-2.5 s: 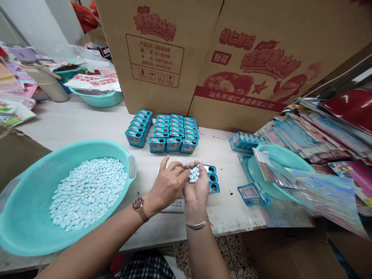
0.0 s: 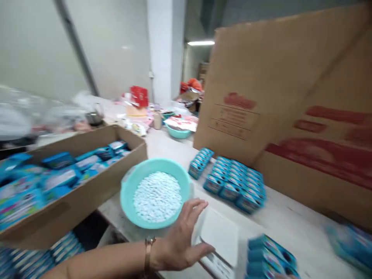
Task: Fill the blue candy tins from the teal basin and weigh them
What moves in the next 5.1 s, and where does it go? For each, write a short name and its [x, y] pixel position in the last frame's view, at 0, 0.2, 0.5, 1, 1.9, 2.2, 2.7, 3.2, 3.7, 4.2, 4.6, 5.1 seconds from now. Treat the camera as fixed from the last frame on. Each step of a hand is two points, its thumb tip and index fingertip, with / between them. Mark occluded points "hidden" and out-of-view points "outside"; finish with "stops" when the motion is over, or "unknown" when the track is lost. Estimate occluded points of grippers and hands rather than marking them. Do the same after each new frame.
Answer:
blue candy tin: hidden hidden [97, 146] [99, 144] [102, 140] [87, 170] [140, 210] [126, 169] [146, 171] [139, 181] [149, 194] [145, 175]
blue candy tin: hidden hidden hidden hidden [24, 153] [87, 191] [140, 228] [128, 180] [144, 178] [146, 191] [148, 201] [148, 183]
left hand: [206, 249]/[206, 204] [142, 188]/[138, 160] [82, 152]/[81, 138] [105, 152]/[106, 149] [21, 156]/[29, 136] [83, 200]/[88, 169] [129, 235]/[130, 200] [130, 188]/[128, 166] [139, 182]/[147, 166] [146, 201]/[153, 198] [139, 205]/[154, 191] [151, 186]/[147, 169]

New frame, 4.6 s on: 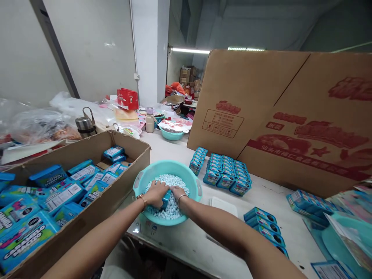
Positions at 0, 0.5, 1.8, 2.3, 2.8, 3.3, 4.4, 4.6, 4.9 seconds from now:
blue candy tin: [167, 195] [161, 178] [164, 178] [165, 183] [166, 189] [161, 176] [166, 177] stops
blue candy tin: [165, 201] [164, 185] [166, 185] [166, 191] [166, 197] [164, 182] [167, 185] [168, 185] [164, 185]
left hand: [159, 207]/[168, 192] [167, 187]/[160, 172] [165, 190]/[160, 174] [167, 206]/[170, 194] [162, 205]/[167, 186] [166, 186]/[159, 172] [170, 189]/[163, 173] stops
right hand: [169, 186]/[171, 187] [166, 165]/[165, 164] [174, 161]/[164, 167] [171, 189]/[175, 186] [170, 177]/[170, 177] [165, 169]/[163, 170] [171, 166]/[168, 169] stops

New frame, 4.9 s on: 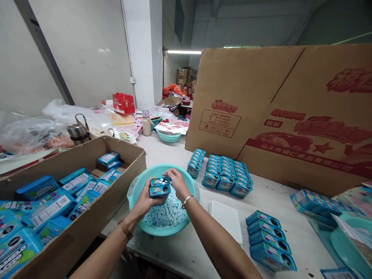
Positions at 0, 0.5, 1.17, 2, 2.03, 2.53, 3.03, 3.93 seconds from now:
blue candy tin: [160, 182] [157, 186] [158, 201] [141, 188] [140, 188] [160, 186] [167, 186] [184, 184]
blue candy tin: [159, 191] [157, 196] [151, 215] [143, 199] [143, 199] [161, 195] [167, 196] [181, 197]
left hand: [165, 198]/[159, 178] [160, 203]/[157, 182] [153, 229]/[155, 193] [150, 203]/[137, 186] [150, 202]/[137, 186] [161, 201]/[157, 182] unknown
right hand: [167, 172]/[164, 175] [165, 178]/[164, 180] [178, 184]/[177, 184] [153, 217]/[156, 210] [154, 212]/[157, 208] [178, 173]/[178, 175] [176, 170]/[176, 171] [229, 178]/[223, 177]

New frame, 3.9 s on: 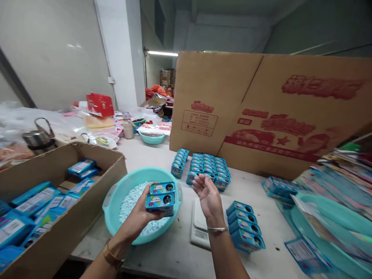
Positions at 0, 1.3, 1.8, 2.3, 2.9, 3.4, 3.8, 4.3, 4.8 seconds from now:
blue candy tin: [162, 188] [212, 202] [212, 202] [212, 202] [216, 202] [219, 212] [217, 205] [214, 201] [212, 200]
blue candy tin: [160, 202] hidden [174, 235] stops
handful of pale blue candies: hidden hidden hidden hidden hidden hidden [219, 207] [219, 206] [236, 211]
right hand: [206, 177]/[201, 176] [197, 208]/[192, 206] [135, 215]/[133, 216] [163, 197]/[162, 199] [231, 200]/[225, 197] [225, 198]/[218, 203] [224, 196]/[222, 199] [223, 197]/[224, 199] [239, 202]/[241, 201]

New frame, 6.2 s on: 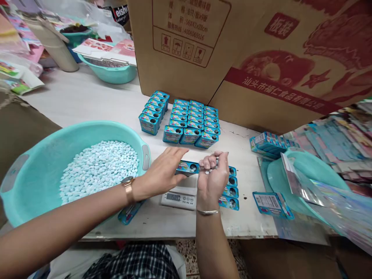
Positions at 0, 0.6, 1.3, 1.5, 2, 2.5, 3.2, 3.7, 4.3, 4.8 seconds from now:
blue candy tin: [188, 167] [188, 167] [188, 167] [188, 167] [187, 168] [195, 171] [189, 170] [189, 170] [189, 170] [196, 176]
handful of pale blue candies: [212, 167] hidden hidden hidden [214, 179] [204, 177] hidden hidden hidden hidden
left hand: [185, 174]/[192, 151] [175, 176]/[178, 149] [154, 186]/[155, 161] [153, 187]/[155, 163] [184, 170]/[188, 161] [190, 172]/[197, 164] [164, 176]/[156, 142] [100, 225]/[97, 200] [135, 219]/[144, 199] [191, 181]/[200, 175]
right hand: [228, 151]/[218, 155] [242, 152]/[232, 159] [223, 159]/[212, 165] [204, 159]/[199, 167] [222, 170]/[221, 169] [210, 170]/[213, 169] [239, 179]/[238, 181] [235, 179]/[228, 182] [193, 183]/[195, 169] [217, 226]/[205, 221]

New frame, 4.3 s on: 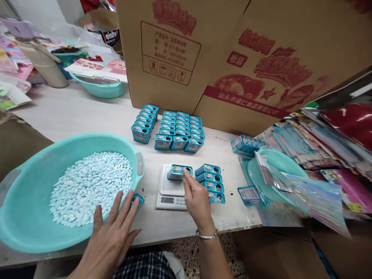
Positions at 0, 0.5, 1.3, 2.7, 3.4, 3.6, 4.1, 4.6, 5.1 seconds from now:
blue candy tin: [179, 172] [187, 177] [206, 203] stops
blue candy tin: [138, 201] [138, 201] [138, 201] [138, 201] [178, 177] [179, 179] [178, 190] [178, 187] [178, 176]
handful of pale blue candies: hidden hidden hidden [216, 188] [205, 173] [205, 178] [184, 191] [188, 188] [208, 182]
left hand: [133, 222]/[142, 200] [183, 180]/[190, 175] [173, 239]/[183, 216] [152, 215]/[139, 192] [176, 188]/[168, 166] [177, 184]/[176, 174] [165, 192]/[181, 180] [169, 189]/[180, 178] [174, 185]/[165, 162]
right hand: [184, 181]/[185, 170] [207, 217]/[198, 216] [211, 219]/[203, 214] [221, 183]/[223, 178] [212, 167]/[213, 165] [213, 171]/[213, 170] [187, 180]/[186, 179] [192, 180]/[193, 178] [211, 174]/[209, 171]

